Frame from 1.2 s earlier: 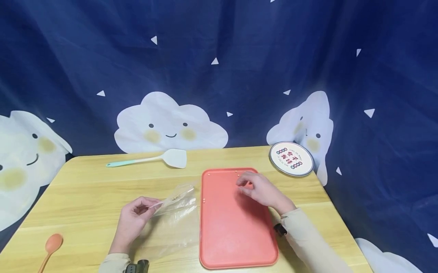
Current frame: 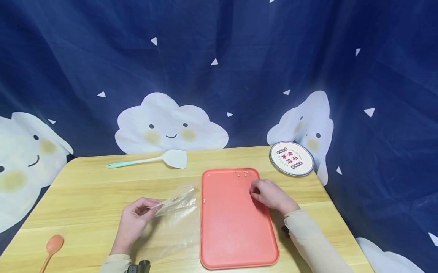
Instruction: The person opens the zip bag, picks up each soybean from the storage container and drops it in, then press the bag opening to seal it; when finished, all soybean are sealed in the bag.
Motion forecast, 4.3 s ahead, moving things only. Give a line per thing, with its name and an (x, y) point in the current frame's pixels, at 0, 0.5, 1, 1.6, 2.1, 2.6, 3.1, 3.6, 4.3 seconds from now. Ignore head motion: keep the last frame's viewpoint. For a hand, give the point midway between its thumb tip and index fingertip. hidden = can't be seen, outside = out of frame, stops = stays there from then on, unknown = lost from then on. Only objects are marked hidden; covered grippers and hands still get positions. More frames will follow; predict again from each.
soybean: hidden (234, 185) (204, 183) (181, 190) hidden hidden hidden hidden hidden
right hand: (251, 195) (232, 187) (202, 185) (178, 192) (181, 190) (203, 186) (233, 181) (254, 184) (257, 185)

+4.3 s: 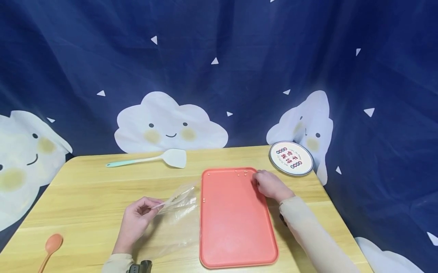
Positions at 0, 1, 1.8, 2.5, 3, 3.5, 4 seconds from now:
soybean: hidden (229, 178) (185, 186) hidden hidden hidden hidden
right hand: (256, 185) (227, 179) (183, 187) (187, 184) (220, 173) (243, 173) (245, 176)

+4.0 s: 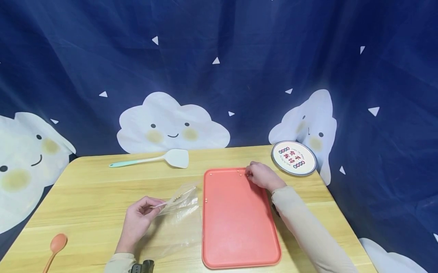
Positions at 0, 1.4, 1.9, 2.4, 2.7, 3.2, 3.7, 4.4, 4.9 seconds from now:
soybean: (247, 174) (228, 176) (206, 182) (187, 189) (180, 192) hidden hidden hidden hidden
right hand: (247, 176) (226, 178) (204, 184) (185, 190) (178, 193) (182, 190) (199, 186) (204, 200) (205, 203)

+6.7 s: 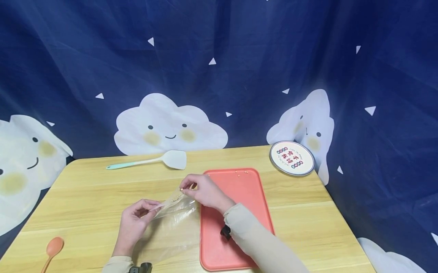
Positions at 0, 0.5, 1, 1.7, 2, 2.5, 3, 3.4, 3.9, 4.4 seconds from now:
soybean: (204, 205) (204, 205) (204, 205) (204, 205) (204, 205) (204, 205) (205, 204) (207, 198) (198, 190) (182, 189)
right hand: (179, 191) (175, 194) (183, 188) (201, 204) (203, 207) (203, 207) (206, 206) (205, 200) (195, 192) (180, 191)

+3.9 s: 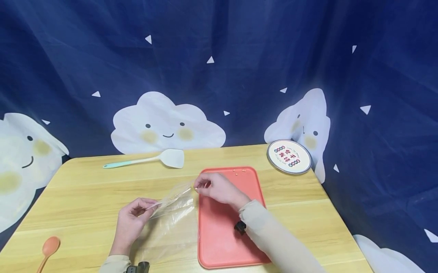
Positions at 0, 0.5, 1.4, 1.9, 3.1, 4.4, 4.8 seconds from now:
soybean: (196, 189) (180, 187) hidden hidden hidden hidden hidden
soybean: (236, 174) (236, 174) (236, 174) hidden (236, 174) (219, 177) (201, 182)
right hand: (193, 190) (177, 189) (186, 186) (222, 176) (236, 176) (217, 180) (199, 184)

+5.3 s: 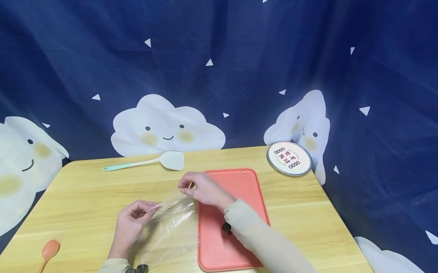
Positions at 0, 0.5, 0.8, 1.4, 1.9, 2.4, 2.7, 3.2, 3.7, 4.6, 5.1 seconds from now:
soybean: (233, 172) (233, 172) (233, 172) (233, 172) (233, 172) (234, 173) (233, 174) (230, 174) (215, 175) (177, 188) (176, 192)
right hand: (179, 191) (176, 193) (187, 185) (223, 174) (232, 175) (234, 175) (233, 176) (228, 176) (212, 177) (176, 190) (175, 192)

